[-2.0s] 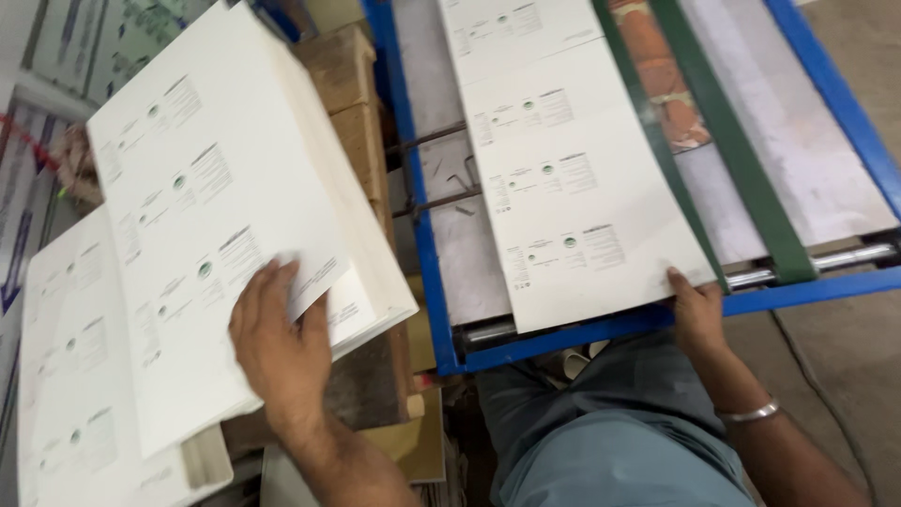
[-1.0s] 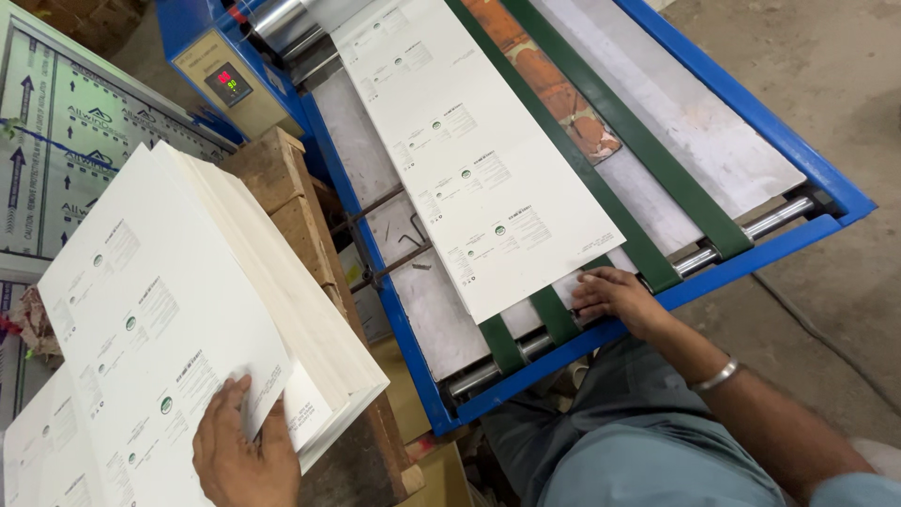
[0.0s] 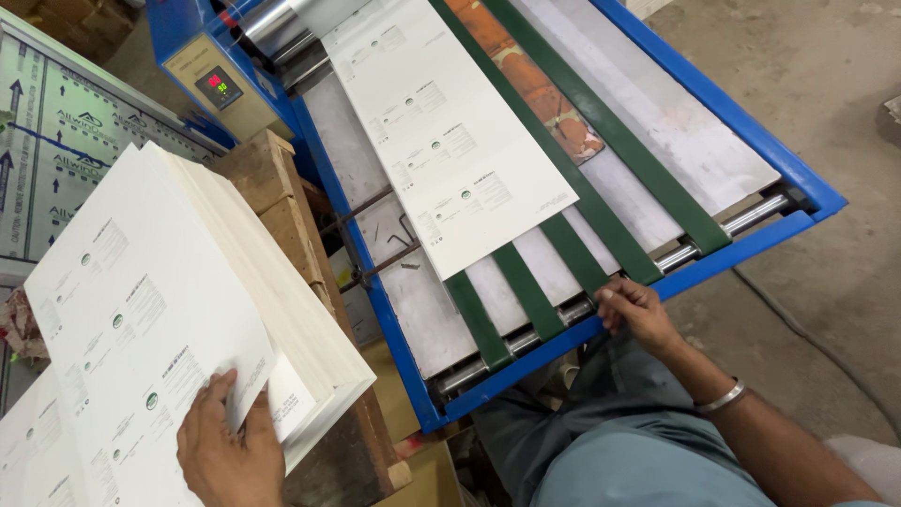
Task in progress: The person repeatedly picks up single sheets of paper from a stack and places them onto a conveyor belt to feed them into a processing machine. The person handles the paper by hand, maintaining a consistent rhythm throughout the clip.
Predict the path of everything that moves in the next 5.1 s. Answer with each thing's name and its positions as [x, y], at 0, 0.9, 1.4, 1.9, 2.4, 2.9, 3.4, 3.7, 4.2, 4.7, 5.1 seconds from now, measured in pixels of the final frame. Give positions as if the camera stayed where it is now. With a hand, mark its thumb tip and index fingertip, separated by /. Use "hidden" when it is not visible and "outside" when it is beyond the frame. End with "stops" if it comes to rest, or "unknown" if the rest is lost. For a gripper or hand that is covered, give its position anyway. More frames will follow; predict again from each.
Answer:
white printed paper sheet: [141, 331] [136, 341] [137, 342] [151, 326] [145, 333] [258, 305] [445, 187] [420, 223] [419, 203] [361, 119] [361, 119]
white printed paper sheet: hidden hidden hidden hidden hidden [96, 265] [96, 265] [143, 340] [147, 340] [151, 342] [154, 335]
left hand: [263, 393]/[231, 378] [275, 370]/[243, 354] [277, 369]/[244, 352] [278, 367]/[248, 351] [253, 388]/[235, 376] [450, 382]/[401, 345] [359, 423]/[286, 407] [328, 425]/[283, 413] [326, 433]/[284, 417] [316, 447]/[278, 423] [291, 420]/[273, 405]
right hand: [594, 288]/[585, 293] [608, 376]/[619, 374] [630, 411]/[638, 402] [603, 389]/[603, 380] [567, 391]/[567, 382] [459, 350]/[436, 341] [603, 221]/[610, 211] [620, 252]/[620, 241] [590, 232]/[604, 226] [591, 252]/[582, 253] [623, 267]/[611, 273]

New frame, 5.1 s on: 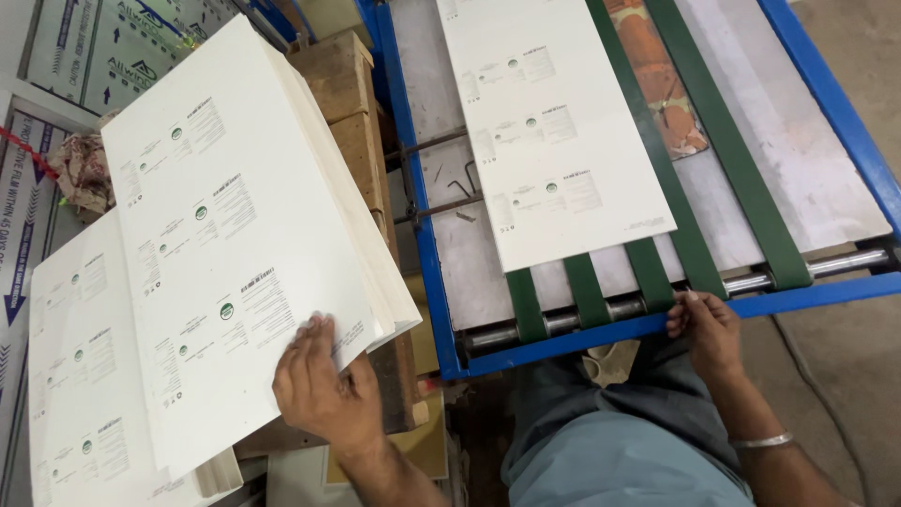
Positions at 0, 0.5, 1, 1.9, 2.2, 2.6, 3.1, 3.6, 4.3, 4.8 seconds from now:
white printed paper sheet: [232, 225] [231, 225] [230, 226] [230, 229] [231, 235] [229, 241] [228, 247] [401, 183] [550, 182] [549, 175]
white printed paper sheet: hidden hidden hidden hidden hidden hidden hidden [202, 237] [217, 231] [219, 229]
left hand: [340, 339]/[326, 321] [341, 331]/[327, 322] [346, 330]/[330, 321] [339, 348]/[320, 328] [365, 358]/[332, 337] [366, 350]/[336, 337] [354, 361]/[336, 327] [487, 384]/[435, 337] [364, 347]/[338, 324] [368, 334]/[338, 323]
right hand: [687, 278]/[671, 279] [690, 275]/[673, 280] [689, 273]/[672, 278] [688, 274]/[672, 279] [688, 273]/[672, 278] [690, 272]/[673, 277] [601, 283]/[580, 276] [582, 237]/[578, 223] [674, 252]/[689, 240] [661, 245]/[678, 240]

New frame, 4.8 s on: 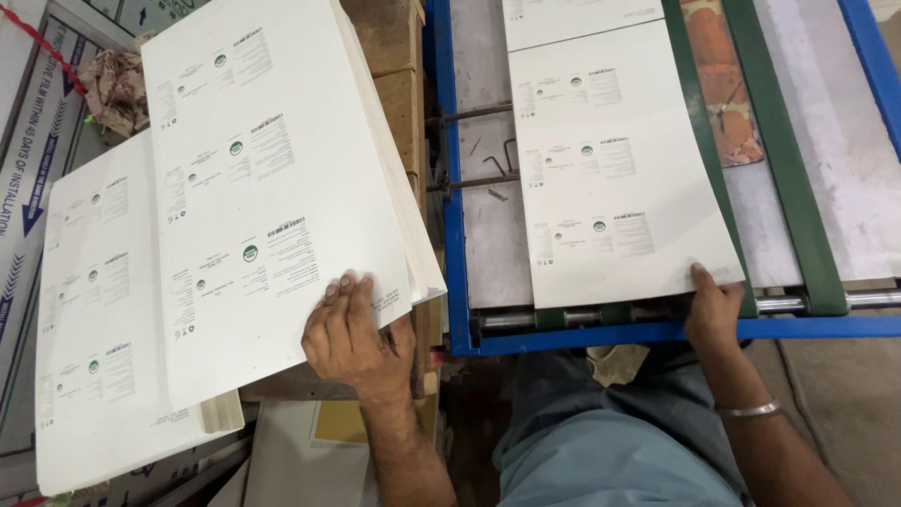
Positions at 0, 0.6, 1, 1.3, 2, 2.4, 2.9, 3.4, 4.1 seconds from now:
white printed paper sheet: [612, 158] [612, 111] stops
white printed paper sheet: [265, 162] [268, 161] [267, 161] [267, 162] [261, 170] [326, 186] [468, 161] [638, 124] [626, 173]
white printed paper sheet: hidden hidden hidden hidden hidden [184, 251] [184, 251] [263, 171] [264, 167]
left hand: [395, 296]/[365, 280] [398, 295]/[365, 279] [398, 298]/[364, 281] [398, 296]/[364, 279] [383, 309]/[366, 274] [481, 305]/[470, 261] [481, 359]/[433, 303] [394, 313]/[366, 282] [386, 288]/[362, 266]
right hand: [695, 253]/[712, 250] [682, 239]/[664, 245] [699, 278]/[683, 276] [699, 277]/[682, 279] [665, 272]/[653, 271] [575, 301]/[544, 284] [668, 209]/[654, 194] [763, 213]/[774, 191] [739, 284]/[742, 267]

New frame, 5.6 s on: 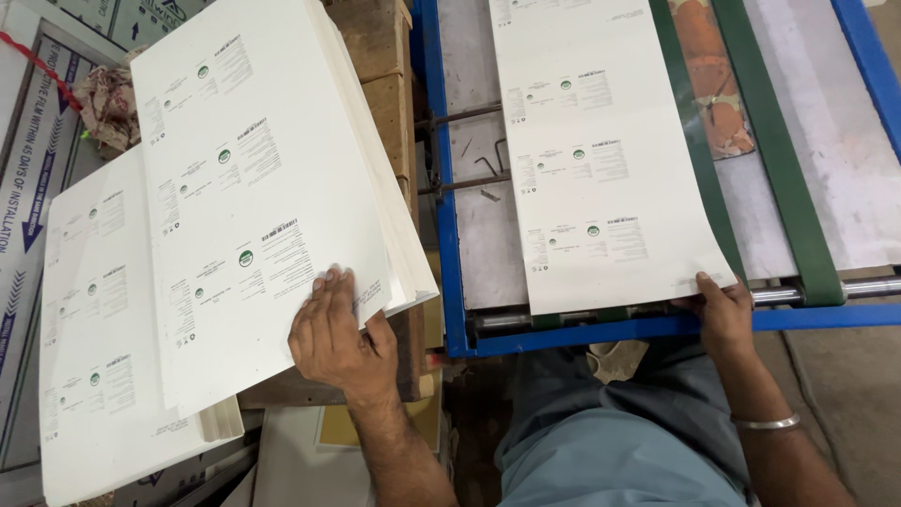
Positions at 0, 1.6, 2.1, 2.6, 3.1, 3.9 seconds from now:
white printed paper sheet: [602, 158] [616, 85] stops

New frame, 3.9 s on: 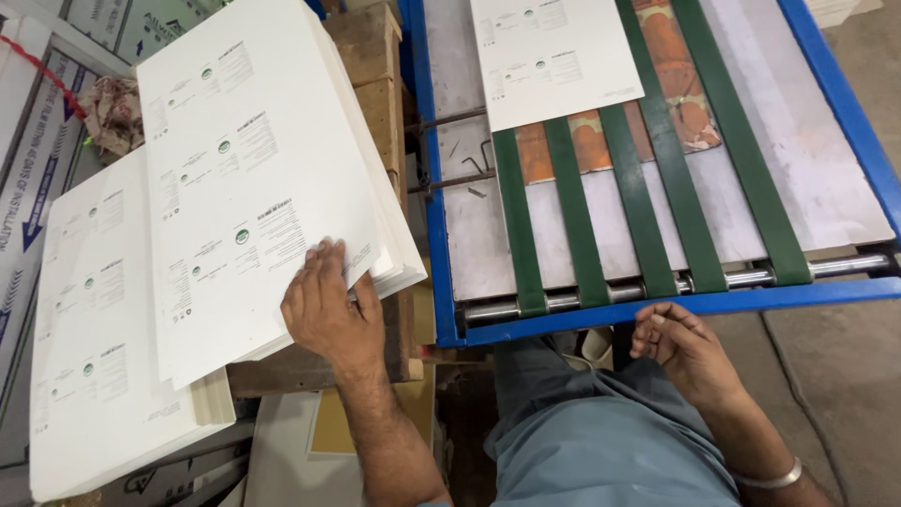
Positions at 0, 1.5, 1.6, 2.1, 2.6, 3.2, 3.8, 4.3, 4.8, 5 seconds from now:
white printed paper sheet: [251, 162] [357, 120] [365, 103] [546, 93] [527, 82] [513, 7] stops
white printed paper sheet: hidden [205, 158] [205, 158] [255, 157] [256, 158] [244, 167] [250, 171] [258, 162] [251, 170] [259, 165]
left hand: [358, 261]/[339, 245] [514, 293]/[488, 252] [534, 313]/[503, 272] [372, 308]/[344, 270] [375, 312]/[348, 278] [338, 300]/[327, 264] [387, 291]/[357, 265] [378, 295]/[355, 273] [327, 307]/[316, 277] [371, 300]/[343, 269]
right hand: [657, 317]/[641, 317] [532, 251]/[515, 233] [567, 225]/[555, 211] [694, 222]/[705, 210] [667, 199]/[674, 196] [663, 264]/[653, 259] [656, 268]/[647, 263] stops

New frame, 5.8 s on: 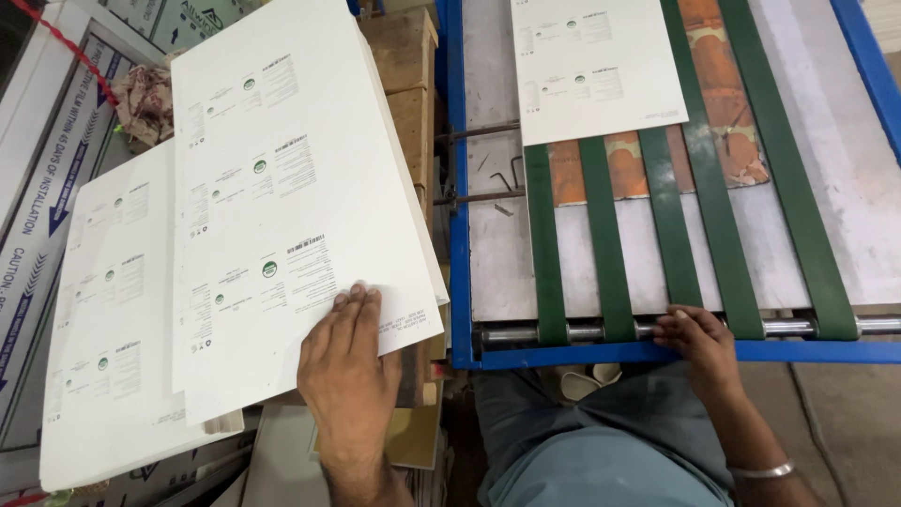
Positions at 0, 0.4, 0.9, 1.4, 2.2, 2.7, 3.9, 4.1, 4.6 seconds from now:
white printed paper sheet: [290, 180] [377, 181] [581, 138] [597, 188] [593, 160] [598, 111] stops
white printed paper sheet: hidden [213, 199] [213, 199] [281, 172] [281, 175] [280, 177] [278, 181] [286, 181] [413, 176]
left hand: [384, 336]/[368, 299] [503, 336]/[487, 282] [418, 310]/[366, 270] [400, 326]/[369, 294] [400, 326]/[371, 297] [400, 335]/[368, 296] [346, 337]/[336, 300] [362, 327]/[353, 295] [562, 364]/[533, 305]
right hand: [675, 305]/[664, 300] [574, 312]/[549, 285] [707, 234]/[710, 223] [720, 315]/[727, 302] [700, 252]/[703, 248] [694, 274]/[682, 277] [682, 291]/[665, 287] [664, 290]/[648, 283] [573, 295]/[562, 263]

